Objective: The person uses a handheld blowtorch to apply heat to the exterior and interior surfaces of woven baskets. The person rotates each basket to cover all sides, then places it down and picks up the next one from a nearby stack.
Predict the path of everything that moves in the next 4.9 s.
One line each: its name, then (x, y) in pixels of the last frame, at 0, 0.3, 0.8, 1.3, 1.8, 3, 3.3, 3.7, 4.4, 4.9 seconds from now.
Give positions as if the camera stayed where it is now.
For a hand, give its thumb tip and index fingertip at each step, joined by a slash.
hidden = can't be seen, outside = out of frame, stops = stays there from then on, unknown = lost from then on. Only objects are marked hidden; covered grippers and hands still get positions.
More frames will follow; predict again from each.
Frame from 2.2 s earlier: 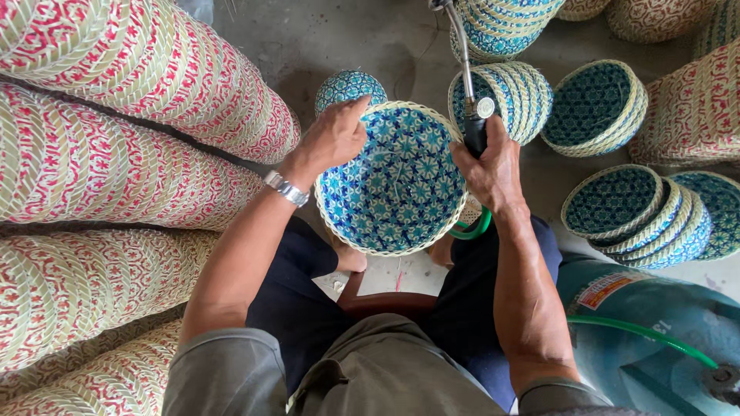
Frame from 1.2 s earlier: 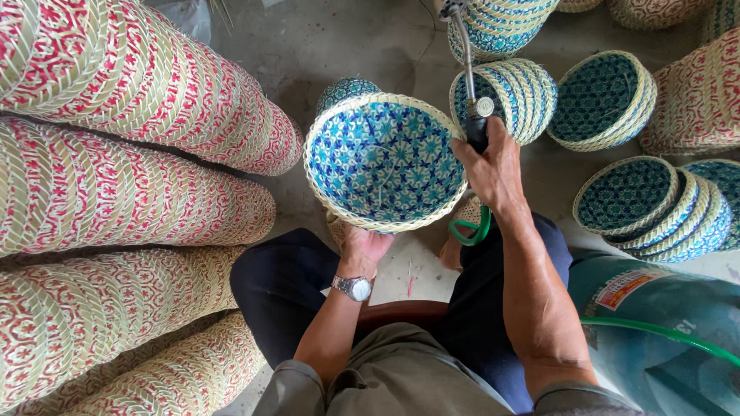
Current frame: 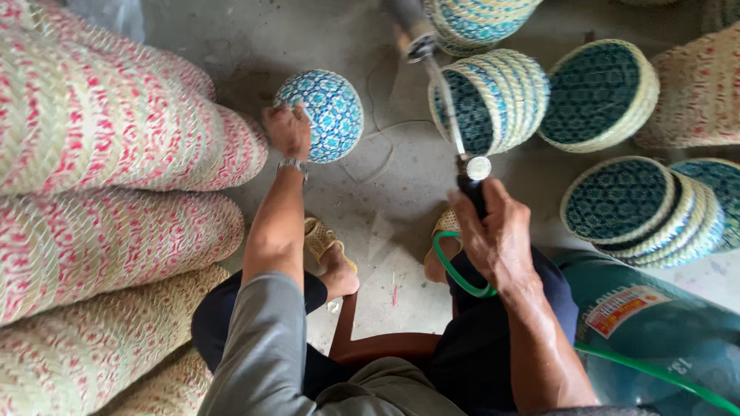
gas blowtorch with green hose: (462, 156) (428, 160) (460, 152) (474, 156) (417, 235) (374, 387) outside outside outside outside
blue woven dome basket: (320, 114) (335, 129) stops
stack of blue woven baskets: (490, 102) (490, 102) (489, 116) (411, 206) (373, 276) outside stops
blue woven dome basket: hidden hidden hidden hidden hidden (187, 359) (178, 382) (156, 375) (130, 309) (128, 322)
left hand: (300, 103)/(294, 107) (417, 127)/(405, 119) (498, 120)/(493, 130) (419, 223)/(422, 226) (383, 274)/(389, 275) (126, 387)/(154, 394) outside outside/(74, 394) (81, 383)/(91, 338) (59, 403)/(77, 348)
right hand: (451, 197)/(467, 205) (433, 204)/(451, 204) (451, 194)/(470, 201) (462, 203)/(487, 203) (386, 283)/(434, 260) outside/(428, 403) outside outside outside outside

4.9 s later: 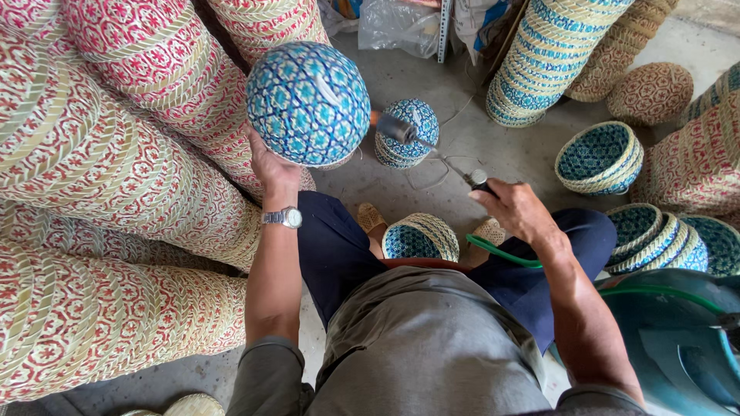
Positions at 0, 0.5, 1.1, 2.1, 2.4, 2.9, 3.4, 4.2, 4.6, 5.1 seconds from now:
gas blowtorch with green hose: (454, 168) (463, 151) (445, 180) (439, 174) (453, 157) (468, 127) (467, 117) (468, 131) (424, 167) (396, 180)
blue woven dome basket: (308, 104) (317, 111) (318, 109) (321, 104) (318, 115) (318, 106) (384, 127) (420, 201) (375, 117) (347, 108)
left hand: (245, 132)/(263, 114) (264, 118)/(279, 132) (266, 125)/(281, 109) (287, 119)/(297, 106) (332, 151)/(331, 147) (336, 174)/(341, 169) (405, 196)/(406, 186) (369, 177)/(365, 181) (346, 165)/(346, 153) (337, 168)/(323, 152)
right hand: (470, 198)/(489, 201) (481, 181)/(501, 185) (470, 203)/(487, 203) (464, 198)/(482, 198) (473, 181)/(494, 184) (480, 156)/(500, 168) (443, 155)/(471, 162) (470, 165)/(487, 164) (443, 197)/(459, 196) (415, 203)/(431, 201)

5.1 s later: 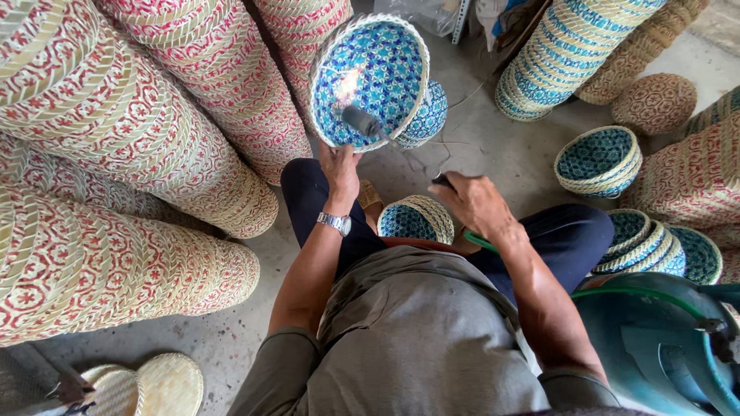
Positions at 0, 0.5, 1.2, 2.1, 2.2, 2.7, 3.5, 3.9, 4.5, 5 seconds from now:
gas blowtorch with green hose: (416, 164) (469, 148) (446, 154) (496, 147) (489, 167) (464, 140) (517, 117) (507, 118) (501, 150) (509, 109)
blue woven dome basket: (369, 83) (354, 85) (403, 97) (379, 86) (369, 80) (391, 96) (434, 148) (425, 146) (335, 73) (367, 93)
left hand: (350, 144)/(336, 127) (349, 147)/(331, 130) (376, 150)/(368, 129) (344, 130)/(344, 121) (336, 125)/(334, 119) (346, 126)/(349, 115) (373, 156)/(380, 152) (437, 217)/(432, 201) (280, 104)/(298, 84) (328, 104)/(334, 96)
right hand: (434, 190)/(449, 190) (477, 182)/(488, 184) (459, 184)/(476, 187) (504, 182)/(516, 183) (508, 202)/(516, 207) (474, 172)/(492, 175) (494, 149)/(505, 164) (486, 147)/(493, 164) (522, 174)/(527, 200) (520, 138)/(520, 163)

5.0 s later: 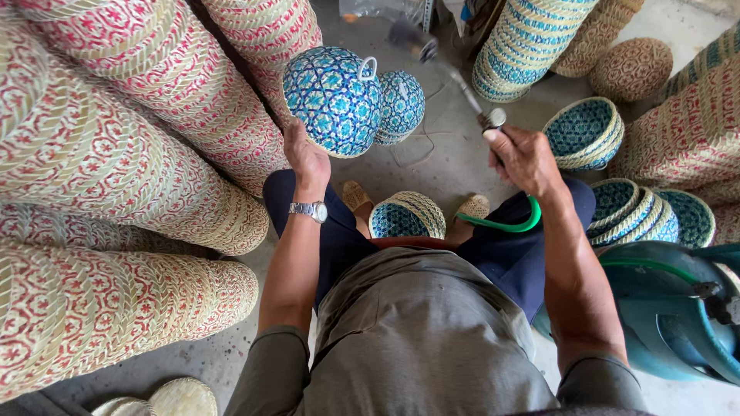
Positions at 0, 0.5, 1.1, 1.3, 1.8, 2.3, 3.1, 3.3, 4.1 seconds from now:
gas blowtorch with green hose: (474, 104) (502, 67) (488, 55) (481, 52) (480, 52) (482, 54) (480, 56) (482, 54) (501, 65)
stack of blue woven baskets: (406, 218) (406, 218) (406, 218) (406, 218) (406, 218) (406, 218) (406, 218) (406, 218) (428, 149)
blue woven dome basket: (332, 102) (380, 83) (382, 98) (380, 92) (365, 76) (365, 79) (370, 74) (380, 85) (380, 85)
left hand: (294, 118)/(300, 109) (349, 91)/(354, 81) (364, 99)/(353, 103) (413, 122)/(410, 95) (378, 82)/(384, 55) (362, 70)/(362, 57) (379, 85)/(361, 52) (409, 145)/(393, 124) (427, 152)/(425, 152)
right hand: (489, 133)/(493, 158) (507, 88)/(505, 109) (494, 68)/(492, 91) (486, 66)/(486, 88) (483, 67)/(484, 86) (485, 68)/(485, 87) (482, 69)/(484, 89) (483, 70)/(484, 86) (493, 87)/(502, 95)

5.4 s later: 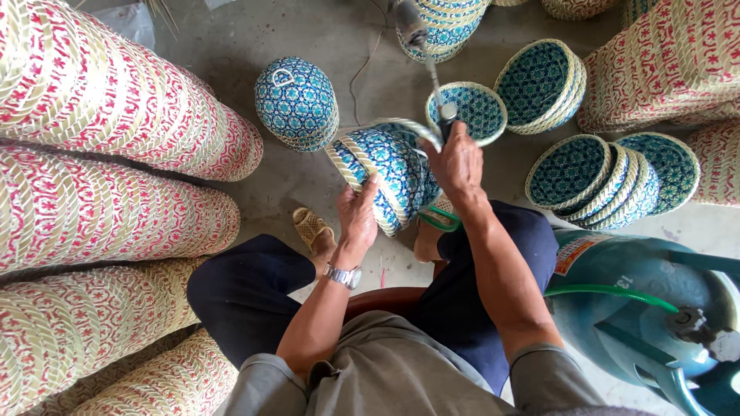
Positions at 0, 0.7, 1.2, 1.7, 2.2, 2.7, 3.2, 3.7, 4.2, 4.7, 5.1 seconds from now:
gas blowtorch with green hose: (439, 102) (408, 144) (467, 174) (393, 282) (385, 291) (365, 323) (378, 287) (377, 296) (358, 309) (331, 338) (387, 264)
stack of blue woven baskets: (379, 177) (359, 243) outside stops
blue woven dome basket: hidden hidden (303, 229) (172, 267) (139, 252) (135, 211) (105, 245) (120, 280) (162, 277) (157, 231) (150, 231)
left hand: (373, 178)/(373, 169) (370, 193)/(381, 203) (278, 230)/(280, 219) (61, 293)/(89, 309) (23, 313)/(48, 271) (84, 288)/(95, 243) (9, 332)/(38, 280) (10, 329)/(61, 333) (86, 307)/(122, 305) (117, 277)/(118, 251) (96, 288)/(101, 265)
right hand: (417, 140)/(450, 134) (390, 198)/(431, 179) (464, 206)/(478, 213) (424, 325)/(439, 298) (418, 338)/(435, 313) (398, 361)/(419, 339) (411, 328)/(431, 314) (420, 333)/(446, 322) (384, 349)/(415, 327) (375, 373)/(398, 350) (422, 303)/(446, 304)

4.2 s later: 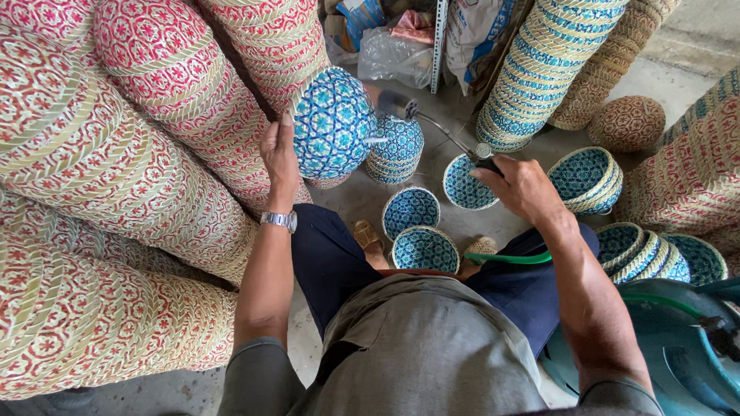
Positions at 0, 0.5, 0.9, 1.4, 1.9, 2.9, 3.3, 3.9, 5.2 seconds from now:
gas blowtorch with green hose: (462, 146) (430, 181) (471, 158) (451, 154) (472, 137) (481, 123) (462, 138) (410, 197) (447, 169)
blue woven dome basket: (331, 122) (321, 115) (322, 109) (344, 123) (317, 106) (422, 176) (420, 202) (346, 133) (332, 135)
left hand: (285, 120)/(297, 133) (283, 134)/(291, 120) (271, 133)/(282, 120) (329, 147)/(334, 138) (331, 169)/(338, 159) (418, 198)/(405, 162) (375, 186)/(363, 196) (329, 177)/(310, 168) (318, 180)/(302, 172)
right hand: (472, 176)/(492, 175) (454, 210)/(472, 202) (489, 189)/(504, 201) (477, 182)/(493, 181) (486, 165)/(506, 171) (472, 161)/(487, 159) (460, 170)/(481, 167) (435, 222)/(448, 217) (461, 202)/(469, 204)

